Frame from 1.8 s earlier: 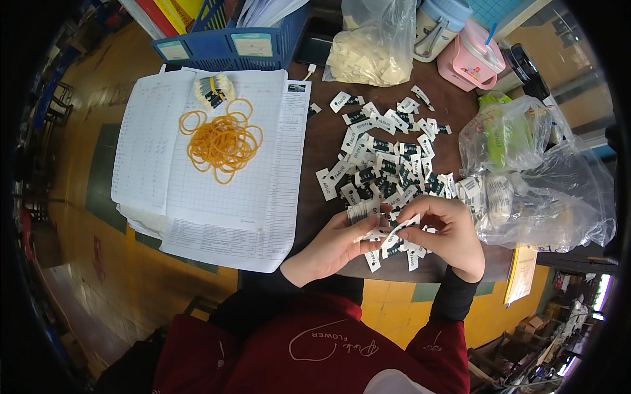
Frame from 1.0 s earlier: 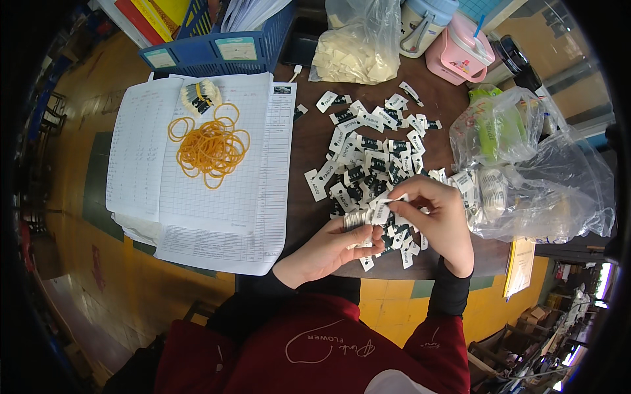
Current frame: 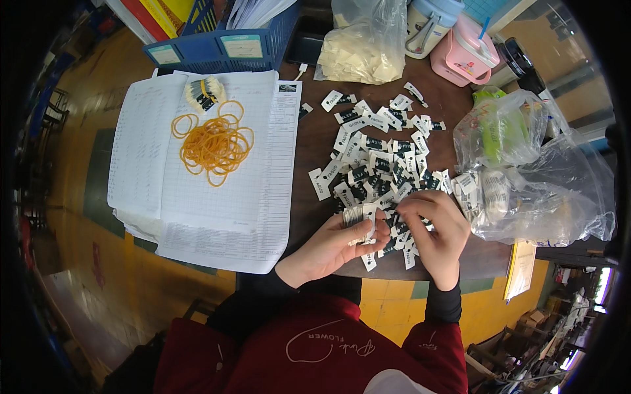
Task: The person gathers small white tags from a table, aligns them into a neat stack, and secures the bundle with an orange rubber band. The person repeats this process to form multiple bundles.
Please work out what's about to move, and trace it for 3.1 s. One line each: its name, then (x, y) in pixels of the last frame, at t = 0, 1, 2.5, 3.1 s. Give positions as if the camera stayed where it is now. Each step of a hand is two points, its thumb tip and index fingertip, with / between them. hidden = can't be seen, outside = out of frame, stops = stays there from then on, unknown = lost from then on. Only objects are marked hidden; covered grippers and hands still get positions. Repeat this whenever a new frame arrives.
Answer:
stack of white tags: (360, 219) (361, 224) (357, 218) (347, 210)
small bunch of white tags: hidden hidden (350, 158) (410, 179)
left hand: (367, 219)/(383, 214) (370, 223)/(384, 217) (364, 216)/(375, 211) (356, 211)/(368, 202)
right hand: (402, 216)/(404, 206) (376, 225)/(373, 205) (354, 169)/(366, 159) (399, 195)/(395, 188)

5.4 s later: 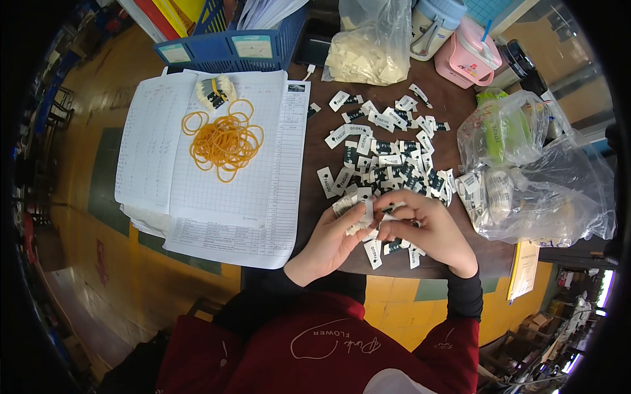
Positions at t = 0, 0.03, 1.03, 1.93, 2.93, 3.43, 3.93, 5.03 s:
small bunch of white and green tags: hidden hidden hidden hidden (423, 179) (388, 201) (416, 191) hidden
right hand: (389, 221)/(378, 213) (393, 217)/(384, 209) (380, 208)/(372, 193) (395, 199)/(409, 184) (423, 188)/(423, 170) (394, 207)/(390, 191) (417, 196)/(419, 189) (379, 227)/(381, 215)

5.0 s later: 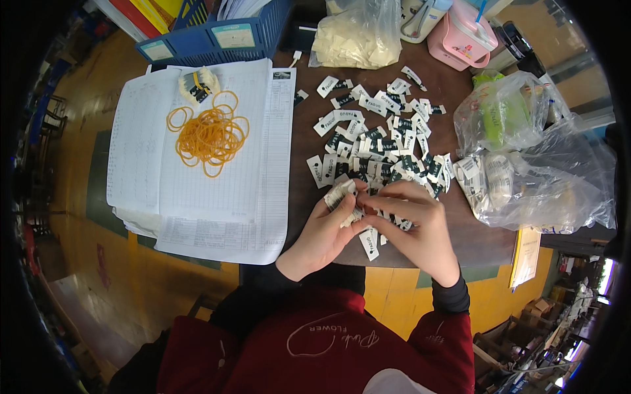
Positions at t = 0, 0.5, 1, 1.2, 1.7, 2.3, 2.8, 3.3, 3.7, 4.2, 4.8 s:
stack of white tags: (342, 198) (336, 211) (335, 254) (338, 253) (310, 233) (344, 214) (369, 214) (372, 229) (369, 217) (362, 228) (362, 239)
small white tag: (370, 244) (367, 241) (357, 264) hidden hidden hidden hidden hidden hidden hidden hidden
small bunch of white and green tags: hidden hidden hidden hidden (368, 237) (413, 226) (388, 206) (395, 230) (389, 235) (383, 240) hidden
left hand: (347, 195)/(364, 185) (344, 218)/(359, 204) (346, 259)/(357, 245) (348, 259)/(361, 241) (314, 236)/(328, 214) (351, 210)/(367, 202) (381, 215)/(394, 204) (385, 234)/(394, 222) (379, 222)/(387, 208) (375, 231)/(387, 223) (380, 250)/(387, 241)
right hand: (373, 220)/(375, 207) (369, 250)/(382, 243) (363, 268)/(367, 258) (360, 258)/(372, 239) (373, 268)/(365, 258) (407, 248)/(417, 245) (386, 242)/(399, 225) (408, 221)/(413, 208) (392, 225)/(395, 213) (394, 238)/(399, 227) (387, 247)/(389, 229)

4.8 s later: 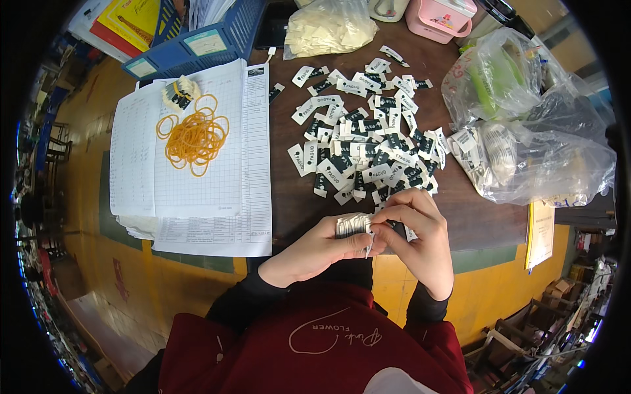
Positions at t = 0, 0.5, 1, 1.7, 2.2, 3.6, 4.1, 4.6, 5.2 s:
stack of white tags: (353, 226) (348, 232) (342, 209) (359, 200) (349, 215) (349, 220) (343, 195) stops
small bunch of white and green tags: hidden hidden hidden hidden hidden hidden (425, 184) (435, 190) (374, 199)
left hand: (371, 236)/(382, 227) (359, 229)/(372, 226) (356, 211)/(367, 202) (372, 209)/(372, 183) (359, 210)/(374, 204) (362, 216)/(375, 209) (355, 199)/(368, 188) (363, 202)/(373, 186) (354, 200)/(363, 181)
right hand: (380, 233)/(379, 212) (354, 257)/(355, 207) (424, 176)/(434, 177) (377, 218)/(379, 201) (362, 245)/(358, 197) (360, 245)/(361, 201) (420, 181)/(430, 177) (434, 195)/(436, 196) (377, 204)/(382, 205)

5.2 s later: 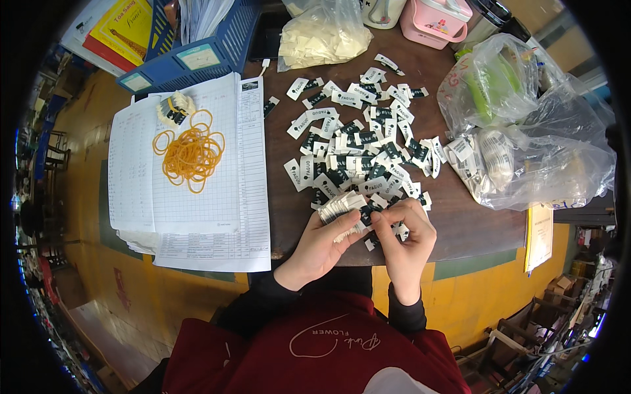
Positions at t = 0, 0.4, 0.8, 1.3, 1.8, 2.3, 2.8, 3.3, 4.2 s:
stack of white tags: (342, 209) (342, 211) (338, 208) (339, 206) (336, 207) (355, 219) (347, 213) stops
left hand: (351, 213)/(360, 194) (355, 216)/(371, 199) (352, 212)/(365, 195) (353, 210)/(363, 192) (348, 206)/(360, 192) (372, 228)/(379, 212) (366, 221)/(375, 204) (360, 220)/(369, 206) (358, 221)/(371, 209)
right hand: (374, 216)/(379, 218) (368, 220)/(375, 221) (369, 218)/(376, 213) (383, 220)/(390, 219) (373, 233)/(374, 223) (390, 224)/(390, 215) (402, 216)/(405, 191) (367, 248)/(372, 201) (434, 200)/(439, 198)

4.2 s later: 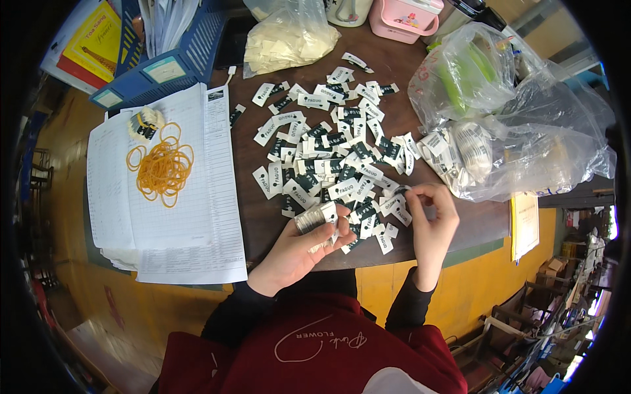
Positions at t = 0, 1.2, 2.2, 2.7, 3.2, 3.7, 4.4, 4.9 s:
stack of white tags: (317, 221) (318, 220) (316, 219) (317, 218) (323, 219) (331, 226) (325, 220) (323, 222)
small bunch of white tags: (396, 202) (393, 203) (382, 237) (375, 256) (347, 224) (353, 234) (367, 230) hidden
left hand: (331, 225)/(344, 212) (332, 225)/(346, 210) (334, 226)/(346, 209) (339, 228)/(348, 207) (340, 226)/(342, 198) (348, 235)/(357, 216) (337, 225)/(351, 209) (335, 226)/(348, 207)
right hand: (410, 198)/(415, 195) (400, 208)/(409, 196) (371, 235)/(371, 210) (369, 249)/(374, 244) (354, 224)/(355, 214) (366, 225)/(363, 217) (364, 222)/(368, 218) (340, 220)/(347, 201)

